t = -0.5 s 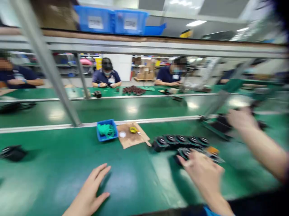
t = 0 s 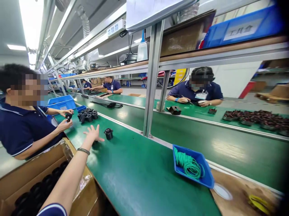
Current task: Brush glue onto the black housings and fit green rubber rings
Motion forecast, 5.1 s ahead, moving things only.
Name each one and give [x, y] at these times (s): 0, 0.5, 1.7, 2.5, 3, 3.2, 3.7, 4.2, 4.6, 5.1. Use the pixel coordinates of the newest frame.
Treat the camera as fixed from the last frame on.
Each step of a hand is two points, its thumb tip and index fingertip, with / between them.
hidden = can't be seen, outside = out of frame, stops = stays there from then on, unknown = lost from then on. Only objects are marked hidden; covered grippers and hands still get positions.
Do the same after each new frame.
black housing: [108, 134] [112, 133] outside outside outside outside outside outside outside outside
black housing: hidden [106, 138] [149, 185] stops
left hand: [109, 140]/[100, 125] [116, 135]/[114, 129] outside/[171, 211] outside outside/[174, 207] outside/[172, 206] outside/[171, 203] outside/[173, 202] outside/[174, 205] outside/[179, 215]

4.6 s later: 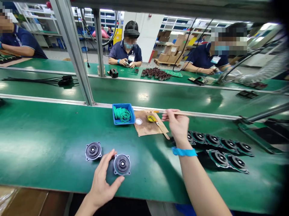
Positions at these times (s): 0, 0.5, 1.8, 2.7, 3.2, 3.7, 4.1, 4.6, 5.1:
wooden-handled glue brush: [171, 113] [149, 161] [150, 165] [147, 189] [161, 161] [132, 158] [200, 153] [147, 118] [137, 107]
black housing: [121, 164] [123, 166] [126, 170] [124, 169] [127, 167] [131, 171] [189, 160] [201, 161] [201, 161]
black housing: [93, 151] [93, 151] [93, 151] [93, 151] [93, 151] [93, 151] [106, 155] [119, 161] [119, 161]
green rubber ring: [122, 165] [124, 168] [130, 169] [127, 167] [127, 167] [150, 165] [172, 163] [206, 161] [206, 161]
left hand: [119, 172]/[113, 151] [124, 176]/[117, 155] [130, 179]/[119, 160] [128, 179]/[112, 155] [127, 176]/[115, 154] [102, 158]/[86, 135] [111, 159]/[102, 138] [119, 167]/[112, 147] [119, 170]/[111, 149]
right hand: [168, 109]/[165, 114] [145, 155]/[144, 165] [140, 163]/[139, 171] [140, 187]/[138, 196] [153, 165]/[145, 162] [133, 178]/[133, 169] [201, 167]/[199, 163] [141, 123]/[140, 124] [131, 113]/[130, 116]

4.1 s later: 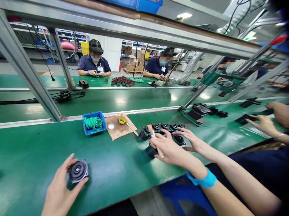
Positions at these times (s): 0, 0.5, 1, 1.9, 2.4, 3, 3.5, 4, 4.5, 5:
wooden-handled glue brush: [156, 142] [115, 123] [104, 115] [109, 167] [110, 171] [121, 156] [114, 165] [111, 161] [108, 156] [105, 164]
black housing: [152, 150] [160, 147] stops
black housing: [78, 172] [93, 173] [92, 173] [90, 174] [89, 174] [91, 173] [90, 174] [91, 173] [93, 177] [90, 179]
green rubber ring: [142, 157] [162, 146] stops
green rubber ring: hidden hidden [94, 125] [85, 175] [83, 176] [88, 174] [87, 174] [88, 173] [90, 177] [89, 179]
left hand: [84, 174]/[72, 155] [94, 180]/[85, 160] [95, 182]/[83, 163] [93, 184]/[89, 178] [91, 184]/[97, 182] [96, 181]/[86, 166] [97, 181]/[87, 166] [97, 182]/[87, 166] [99, 187]/[88, 168] [101, 184]/[83, 168]
right hand: [159, 153]/[156, 149] [111, 128]/[110, 130] [100, 122]/[99, 124] [98, 180]/[101, 178] [104, 178]/[99, 179] [117, 156]/[108, 152] [108, 164]/[112, 171] [105, 162]/[109, 172] [103, 158]/[104, 168] [99, 167]/[100, 176]

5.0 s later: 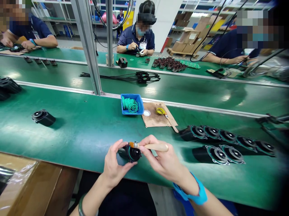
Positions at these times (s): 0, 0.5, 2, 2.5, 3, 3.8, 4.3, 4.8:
wooden-handled glue brush: [148, 146] [149, 163] hidden hidden [72, 117] [142, 100] [124, 122] [123, 130]
black housing: [130, 153] [129, 151] [200, 152] hidden hidden [198, 151] stops
black housing: [44, 118] [44, 118] [44, 118] [44, 118] [67, 123] [112, 136] stops
black housing: hidden [22, 126] [22, 126] [22, 126] [53, 124] [87, 124] stops
green rubber ring: [133, 153] [133, 150] [205, 152] hidden hidden [201, 151] stops
left hand: [135, 160]/[121, 140] [134, 158]/[120, 139] [195, 169]/[184, 139] [37, 135]/[27, 112] [66, 130]/[65, 117] [114, 144]/[111, 125] [115, 144]/[108, 131] [116, 144]/[110, 133]
right hand: [142, 146]/[141, 155] [144, 162]/[144, 170] unknown

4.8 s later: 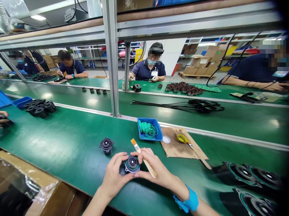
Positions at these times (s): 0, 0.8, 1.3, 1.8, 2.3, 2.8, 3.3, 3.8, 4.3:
wooden-handled glue brush: [144, 158] [151, 175] [179, 156] [193, 134] [203, 136] [165, 157] [160, 159] [165, 157] [167, 167]
black housing: [132, 164] [133, 164] [131, 164] [132, 163] [134, 164] [136, 163] [137, 163] [140, 169] [144, 175]
green rubber ring: [132, 164] [133, 164] [131, 164] [132, 162] [134, 163] [137, 163] [138, 163] [141, 169] [147, 176]
left hand: [136, 174]/[129, 159] [130, 174]/[133, 175] [134, 171]/[127, 148] [137, 169]/[124, 149] [137, 170]/[127, 151] [139, 171]/[128, 152] [139, 172]/[128, 153] [141, 179]/[129, 157] [143, 183]/[144, 168]
right hand: [134, 175]/[141, 166] [143, 174]/[144, 179] [171, 153]/[167, 151] [191, 129]/[187, 134] [198, 129]/[195, 134] [164, 152]/[161, 159] [155, 156]/[156, 163] [158, 156]/[158, 167] [157, 164]/[158, 176]

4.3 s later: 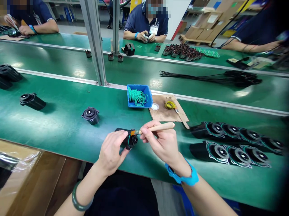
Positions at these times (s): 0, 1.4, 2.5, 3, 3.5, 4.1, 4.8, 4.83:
wooden-handled glue brush: [153, 129] [255, 182] [208, 177] [201, 177] [196, 177] [205, 190] outside outside
black housing: [128, 139] [133, 143] [145, 146] [144, 145] [146, 144] [148, 143] [191, 144] [191, 143]
green rubber ring: [131, 139] [134, 142] [146, 146] [146, 145] [147, 142] [149, 141] [191, 143] [191, 143]
left hand: [128, 145]/[128, 133] [134, 148]/[125, 122] [139, 150]/[140, 127] [141, 152]/[138, 124] [146, 155]/[137, 125] [150, 151]/[138, 126] [193, 153]/[185, 123] [192, 152]/[185, 123]
right hand: [142, 128]/[141, 138] [238, 169]/[220, 160] [201, 178]/[190, 170] [192, 175]/[183, 169] [187, 175]/[179, 171] [194, 185]/[184, 179] [281, 192]/outside [281, 188]/outside

